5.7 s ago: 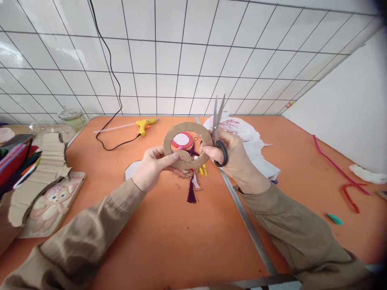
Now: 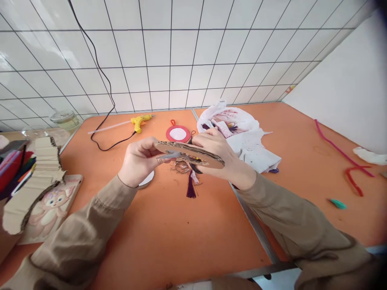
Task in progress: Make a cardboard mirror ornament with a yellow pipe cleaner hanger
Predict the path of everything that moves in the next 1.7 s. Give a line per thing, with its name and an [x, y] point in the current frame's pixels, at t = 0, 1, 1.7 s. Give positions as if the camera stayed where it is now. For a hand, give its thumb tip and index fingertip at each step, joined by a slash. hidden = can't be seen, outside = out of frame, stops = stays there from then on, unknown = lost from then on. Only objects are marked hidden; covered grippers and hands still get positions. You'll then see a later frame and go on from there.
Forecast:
brown cardboard ring: [190, 155] [192, 162] [191, 156]
left hand: [176, 157]/[168, 153] [180, 160]/[167, 163] [178, 157]/[170, 158]
right hand: [192, 149]/[179, 152] [179, 156]/[171, 148] [188, 150]/[193, 158]

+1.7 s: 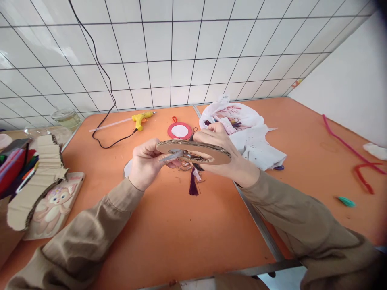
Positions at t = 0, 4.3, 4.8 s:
brown cardboard ring: [193, 152] [182, 141] [185, 135]
black-handled scissors: [186, 154] [218, 117] [227, 114]
left hand: [181, 154]/[173, 155] [178, 145]/[174, 152] [185, 165]/[186, 163]
right hand: [190, 147]/[195, 155] [202, 134]/[200, 123] [204, 129]/[207, 116]

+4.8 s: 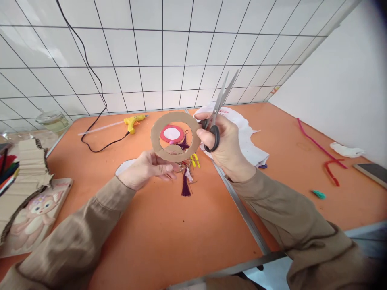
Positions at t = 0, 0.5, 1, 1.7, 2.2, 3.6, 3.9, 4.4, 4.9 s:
brown cardboard ring: [176, 137] [176, 142] [175, 126] [170, 133] [173, 132] [170, 127] [166, 126] [181, 133] [177, 135]
black-handled scissors: [214, 117] [228, 126] [214, 124] [205, 140] [209, 128] [206, 122] [215, 117] [178, 144] [214, 126]
left hand: [176, 166]/[178, 165] [167, 157]/[183, 174] [171, 153]/[174, 153] [163, 148]/[161, 147] [155, 137]/[169, 157] [166, 145]/[155, 148] [163, 143]/[153, 147] [176, 154]/[168, 159] [173, 152]/[161, 155]
right hand: [194, 131]/[196, 119] [199, 140]/[198, 129] [191, 135]/[198, 128] [180, 157]/[186, 149] [188, 145]/[192, 139] [194, 124]/[193, 126] [193, 129]/[197, 117] [180, 154]/[173, 125] [197, 139]/[195, 115]

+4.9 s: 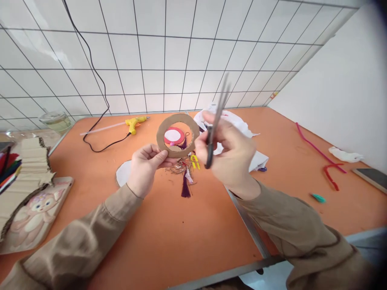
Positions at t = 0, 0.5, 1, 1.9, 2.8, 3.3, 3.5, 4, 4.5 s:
brown cardboard ring: [178, 135] [177, 135] [178, 133] [177, 135] [168, 159] [169, 165] [170, 162] [172, 161] [174, 181]
black-handled scissors: [214, 127] [214, 116] [215, 120] [210, 124] [193, 138] [195, 137] [199, 134] [199, 136] [188, 146]
left hand: [174, 152]/[162, 155] [171, 149]/[160, 152] [176, 153]/[169, 152] [168, 147]/[162, 149] [157, 138]/[158, 153] [157, 135]/[165, 155] [156, 136]/[162, 153] [149, 129]/[158, 152] [171, 160]/[166, 173]
right hand: [198, 140]/[196, 116] [197, 126]/[200, 117] [192, 135]/[199, 127] [190, 139]/[195, 133] [182, 151]/[183, 146] [184, 150]/[182, 143] [186, 146]/[184, 139] [187, 150]/[184, 141] [180, 162]/[179, 153]

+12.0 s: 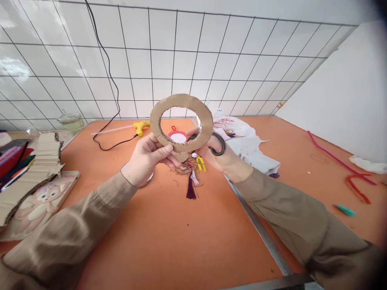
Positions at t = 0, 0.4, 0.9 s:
brown cardboard ring: [181, 123] [183, 126] [189, 147]
black-handled scissors: [209, 136] [190, 153] [186, 152]
right hand: [195, 138]/[195, 143] [186, 165]/[189, 166] [190, 154]/[181, 150]

